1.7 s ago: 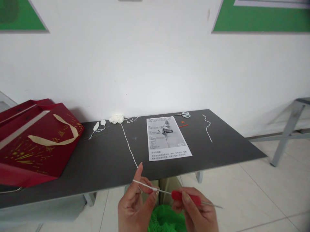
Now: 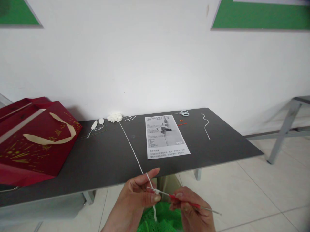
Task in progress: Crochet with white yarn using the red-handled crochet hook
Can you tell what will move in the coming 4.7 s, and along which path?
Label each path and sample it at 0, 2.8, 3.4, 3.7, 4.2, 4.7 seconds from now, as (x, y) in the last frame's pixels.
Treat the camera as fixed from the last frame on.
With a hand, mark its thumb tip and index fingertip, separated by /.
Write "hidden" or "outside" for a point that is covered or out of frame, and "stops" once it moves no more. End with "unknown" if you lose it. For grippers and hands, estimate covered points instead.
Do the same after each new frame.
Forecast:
red-handled crochet hook: (183, 201) (202, 216) (176, 192) (174, 187) (169, 187) (171, 185)
white yarn crochet piece: (156, 192) (151, 214) (160, 199) (157, 191) (150, 186) (150, 185)
left hand: (162, 196)/(158, 170) (154, 223)/(158, 190) (165, 202)/(161, 179) (162, 193)/(157, 171) (155, 185)/(151, 169) (153, 185)/(151, 170)
right hand: (184, 203)/(179, 197) (203, 218)/(196, 216) (179, 182)/(175, 189) (176, 181)/(171, 185) stops

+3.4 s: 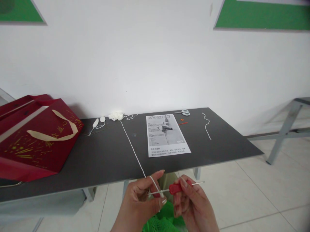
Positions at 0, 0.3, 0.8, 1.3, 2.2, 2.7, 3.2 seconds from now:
red-handled crochet hook: (177, 188) (175, 183) (171, 183) (172, 181) (172, 181) (174, 198) (182, 193)
white yarn crochet piece: (161, 195) (159, 187) (152, 182) (152, 181) (154, 185) (157, 189) (158, 202)
left hand: (167, 198)/(162, 175) (164, 189)/(158, 168) (157, 181)/(153, 166) (155, 181)/(152, 167) (159, 184)/(155, 171) (163, 191)/(158, 169) (165, 207)/(161, 176)
right hand: (180, 179)/(176, 185) (177, 177)/(173, 182) (174, 177)/(169, 182) (176, 177)/(171, 182) (176, 174)/(171, 177) (171, 205)/(168, 197) (188, 188)/(182, 190)

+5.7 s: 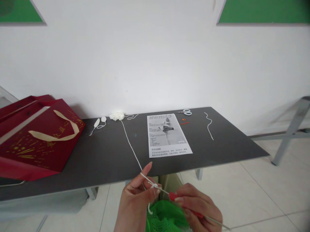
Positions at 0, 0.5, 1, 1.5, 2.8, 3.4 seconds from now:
red-handled crochet hook: (186, 206) (164, 205) (192, 210) (199, 198) (178, 186) (172, 188)
white yarn crochet piece: (155, 186) (148, 183) (150, 189) (153, 205) (154, 190) (158, 191)
left hand: (159, 184)/(150, 165) (152, 179)/(141, 162) (155, 186)/(150, 174) (158, 215)/(157, 182) (157, 188)/(159, 187) (164, 191)/(160, 173)
right hand: (183, 212)/(178, 204) (165, 224)/(161, 210) (190, 217)/(182, 206) (197, 199)/(187, 199) (179, 177)/(174, 183) (175, 180)/(170, 183)

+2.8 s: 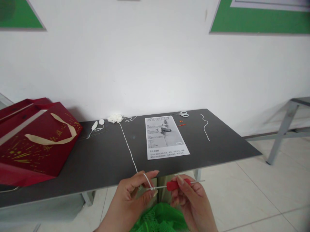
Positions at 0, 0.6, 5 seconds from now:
red-handled crochet hook: (175, 185) (170, 188) (188, 193)
white yarn crochet piece: (152, 189) (156, 191) (149, 200)
left hand: (156, 188)/(157, 187) (162, 190)/(158, 173) (152, 206)/(157, 181)
right hand: (177, 176)/(172, 183) (173, 179)/(168, 182) (192, 191)/(186, 191)

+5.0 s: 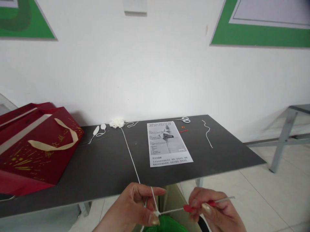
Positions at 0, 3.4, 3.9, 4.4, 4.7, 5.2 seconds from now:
red-handled crochet hook: (198, 206) (180, 190) (180, 189) (178, 189) (178, 192) (182, 190)
white yarn crochet piece: (157, 214) hidden hidden (166, 190) (166, 194) (163, 193)
right hand: (203, 205)/(195, 204) (181, 180)/(179, 187) (182, 181)/(178, 187) (181, 183)/(176, 186) (181, 186)/(175, 187) (185, 184)/(178, 186)

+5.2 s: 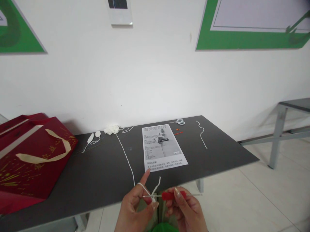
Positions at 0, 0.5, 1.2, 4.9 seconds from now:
red-handled crochet hook: (172, 195) (164, 206) (183, 212) (177, 213)
white yarn crochet piece: (154, 199) (158, 204) outside (157, 221)
left hand: (155, 199)/(151, 174) (161, 207)/(156, 179) outside (157, 218)/(145, 186)
right hand: (174, 189)/(169, 191) (169, 228)/(164, 215) (189, 206)/(181, 214) (179, 202)/(176, 208)

